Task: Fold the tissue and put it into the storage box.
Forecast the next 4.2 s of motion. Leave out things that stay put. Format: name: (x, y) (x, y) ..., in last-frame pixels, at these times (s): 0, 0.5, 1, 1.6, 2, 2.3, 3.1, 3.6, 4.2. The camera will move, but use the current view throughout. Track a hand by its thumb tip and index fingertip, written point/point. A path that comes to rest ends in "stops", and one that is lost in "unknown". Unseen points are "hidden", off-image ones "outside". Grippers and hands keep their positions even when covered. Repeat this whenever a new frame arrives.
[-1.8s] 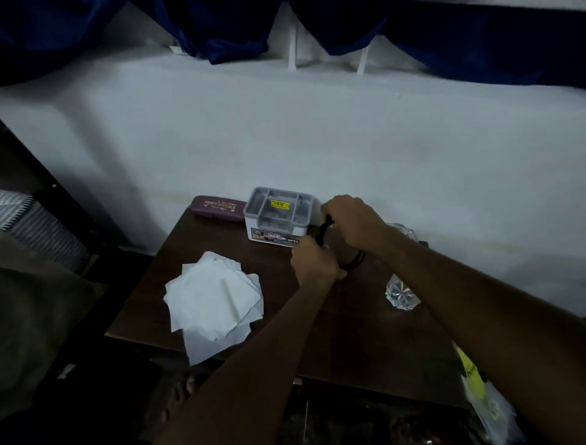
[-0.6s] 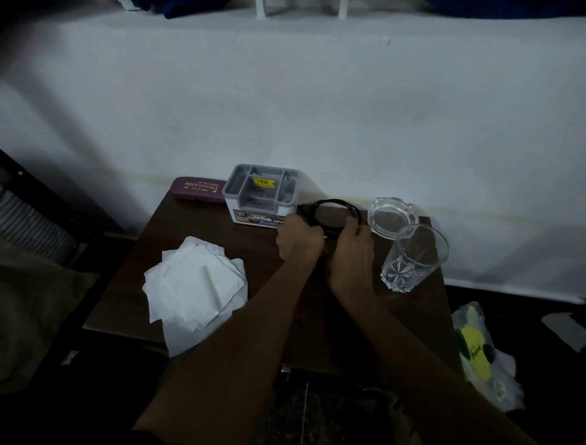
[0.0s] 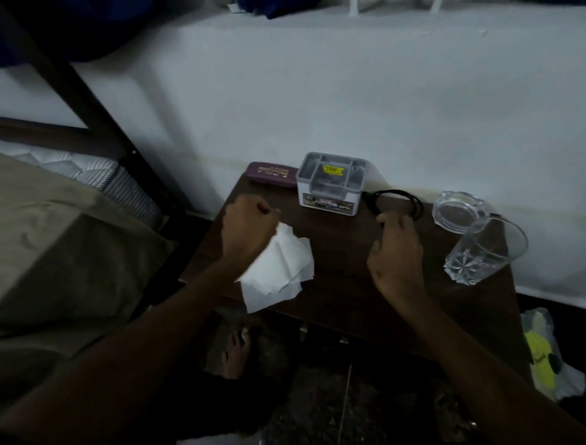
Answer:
bunch of white tissues: (279, 260) (260, 252) (266, 250) (292, 248) (280, 244) (279, 245) (285, 243) (281, 240) (281, 238)
left hand: (278, 211)/(277, 221) (238, 250)/(235, 239) (262, 244)/(254, 241) (272, 232)/(268, 229) (275, 232)/(273, 226) (274, 234)/(272, 226) (271, 234)/(268, 227) (259, 221)/(258, 221) (245, 222)/(241, 215)
right hand: (382, 247)/(380, 220) (286, 249)/(293, 243) (285, 243)/(291, 239) (323, 230)/(324, 229) (282, 251)/(309, 212) (293, 265)/(300, 225) (323, 238)/(312, 219) (316, 248)/(319, 233) (336, 244)/(335, 229)

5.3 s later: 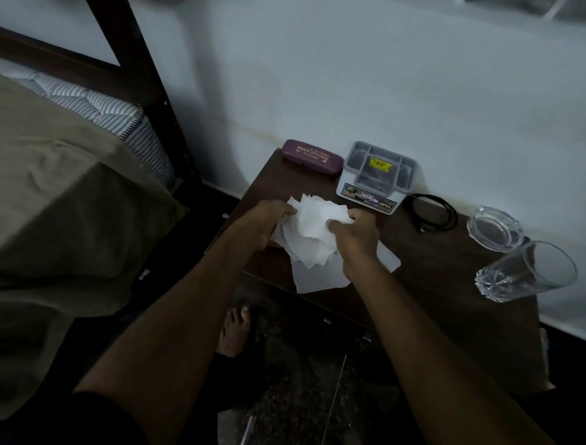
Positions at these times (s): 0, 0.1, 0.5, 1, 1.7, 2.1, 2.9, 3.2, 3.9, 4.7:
bunch of white tissues: (315, 225) (313, 225) (312, 225) (332, 227) (414, 210) (338, 226) (358, 232) (369, 228) (344, 218) (379, 257)
left hand: (295, 212)/(290, 216) (291, 204)/(290, 217) (295, 224)/(302, 211) (302, 213)/(313, 207) (302, 209)/(312, 207) (308, 201)/(317, 208) (303, 191)/(309, 198) (311, 201)/(321, 213) (325, 215)/(339, 197) (351, 229)/(352, 227)
right hand: (328, 223)/(339, 215) (329, 224)/(340, 216) (326, 211)/(349, 184) (349, 226)/(347, 212) (389, 191)/(376, 194) (333, 200)/(331, 204) (360, 207)/(359, 209) (357, 198)/(351, 195) (337, 207)/(338, 198) (385, 254)/(390, 251)

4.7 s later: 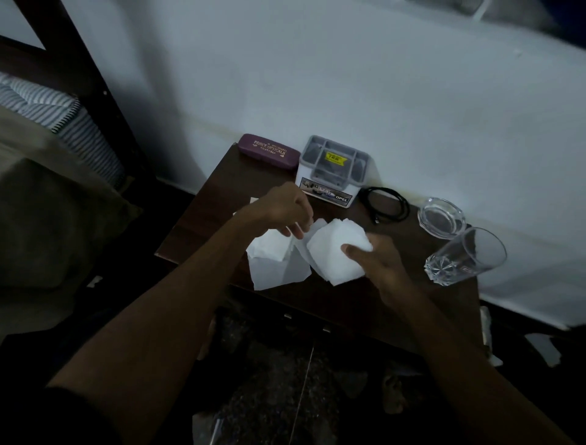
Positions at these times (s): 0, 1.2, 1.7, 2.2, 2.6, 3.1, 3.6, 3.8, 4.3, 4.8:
bunch of white tissues: (337, 250) (341, 193) (375, 162) (364, 160) stops
bunch of white tissues: hidden (274, 230) (274, 230) (274, 230) (274, 230) (280, 229) (294, 211) (286, 217) (277, 219) (274, 217)
left hand: (307, 222)/(309, 221) (305, 185)/(327, 182) (311, 165)/(329, 156) (291, 159)/(302, 154) (264, 217)/(251, 201) (262, 225)/(251, 217) (275, 213)/(273, 203) (277, 206)/(276, 200) (265, 205)/(273, 202) (259, 209)/(274, 207)
right hand: (341, 247)/(347, 243) (376, 190)/(364, 183) (385, 157)/(385, 145) (364, 152)/(371, 145) (342, 236)/(346, 226) (336, 237)/(341, 238) (320, 208)/(316, 191) (296, 215)/(297, 212) (291, 206)/(292, 214) (277, 208)/(280, 213)

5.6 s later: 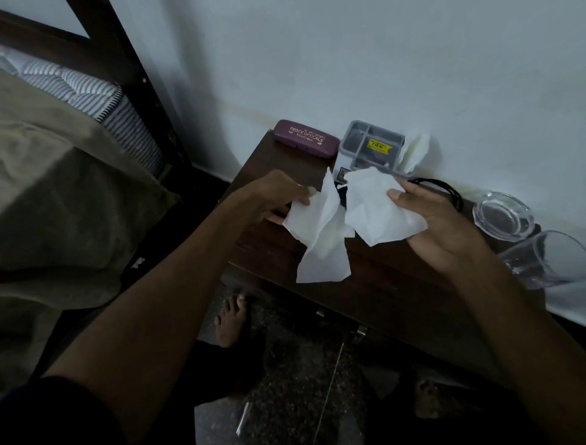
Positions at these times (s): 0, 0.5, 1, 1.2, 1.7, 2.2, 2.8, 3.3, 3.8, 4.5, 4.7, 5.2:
bunch of white tissues: (380, 207) (379, 186) (348, 192) (369, 167) (347, 187) (342, 195) (345, 201) (405, 215) (375, 223) (371, 211) (371, 219) (432, 205)
left hand: (313, 193)/(307, 202) (322, 188)/(308, 209) (285, 176)/(279, 179) (288, 162)/(291, 160) (313, 200)/(335, 177) (339, 192)/(342, 180) (321, 163)/(323, 176) (312, 246)/(310, 232) (321, 219)/(326, 221) (335, 202)/(349, 200) (345, 203)/(355, 203) (341, 223)/(336, 226)
right hand: (390, 193)/(383, 179) (377, 188)/(371, 162) (354, 187)/(351, 175) (385, 158)/(371, 143) (351, 180)/(356, 164) (360, 181)/(352, 178) (345, 201)/(344, 187) (406, 209)/(403, 193) (382, 217)/(368, 198) (379, 210)/(372, 198) (379, 220)/(371, 208) (427, 201)/(431, 187)

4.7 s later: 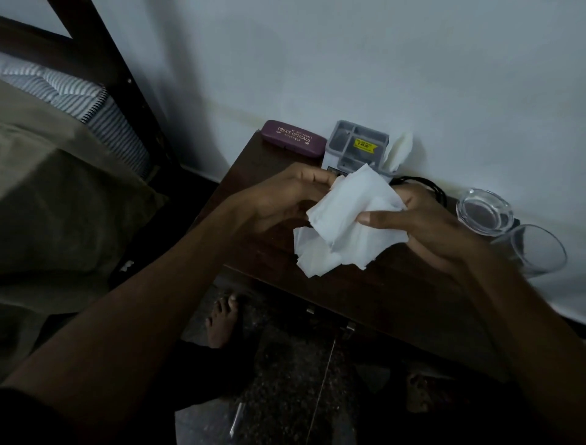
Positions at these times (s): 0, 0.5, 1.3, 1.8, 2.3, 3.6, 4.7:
bunch of white tissues: (355, 216) (409, 201) (450, 200) (432, 207) (343, 227) (351, 188) (371, 123)
bunch of white tissues: (316, 253) (316, 253) (368, 214) (332, 237) (302, 239) stops
left hand: (331, 201)/(341, 201) (328, 221)/(324, 224) (350, 200)/(359, 201) (313, 221)/(319, 212) (299, 218)/(309, 213) (331, 185)/(336, 166) (296, 135)/(307, 117)
right hand: (364, 217)/(356, 205) (410, 197)/(413, 184) (454, 197)/(452, 182) (436, 202)/(431, 184) (350, 227)/(347, 208) (378, 194)/(374, 174) (388, 106)/(369, 110)

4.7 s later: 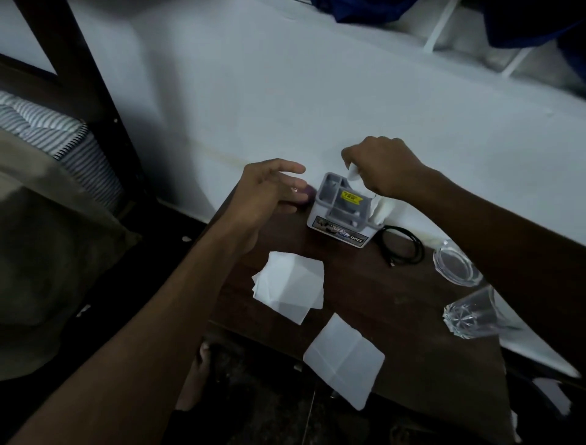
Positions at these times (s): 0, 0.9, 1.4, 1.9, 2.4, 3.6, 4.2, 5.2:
bunch of white tissues: (290, 285) (290, 285) (290, 287) (302, 278) (295, 275) (304, 227) (324, 205) (324, 187)
left hand: (292, 190)/(303, 173) (288, 261)/(281, 244) (291, 280)/(281, 269) (295, 274)/(292, 262) (307, 264)/(295, 262) (299, 228)/(303, 209) (288, 210)/(300, 197) (281, 195)/(290, 190)
right hand: (375, 165)/(357, 167) (358, 325)/(359, 309) (355, 349)/(363, 351) (344, 281)/(342, 249) (302, 268)/(312, 249) (319, 228)/(316, 205) (339, 201)/(330, 193) (320, 180)/(343, 181)

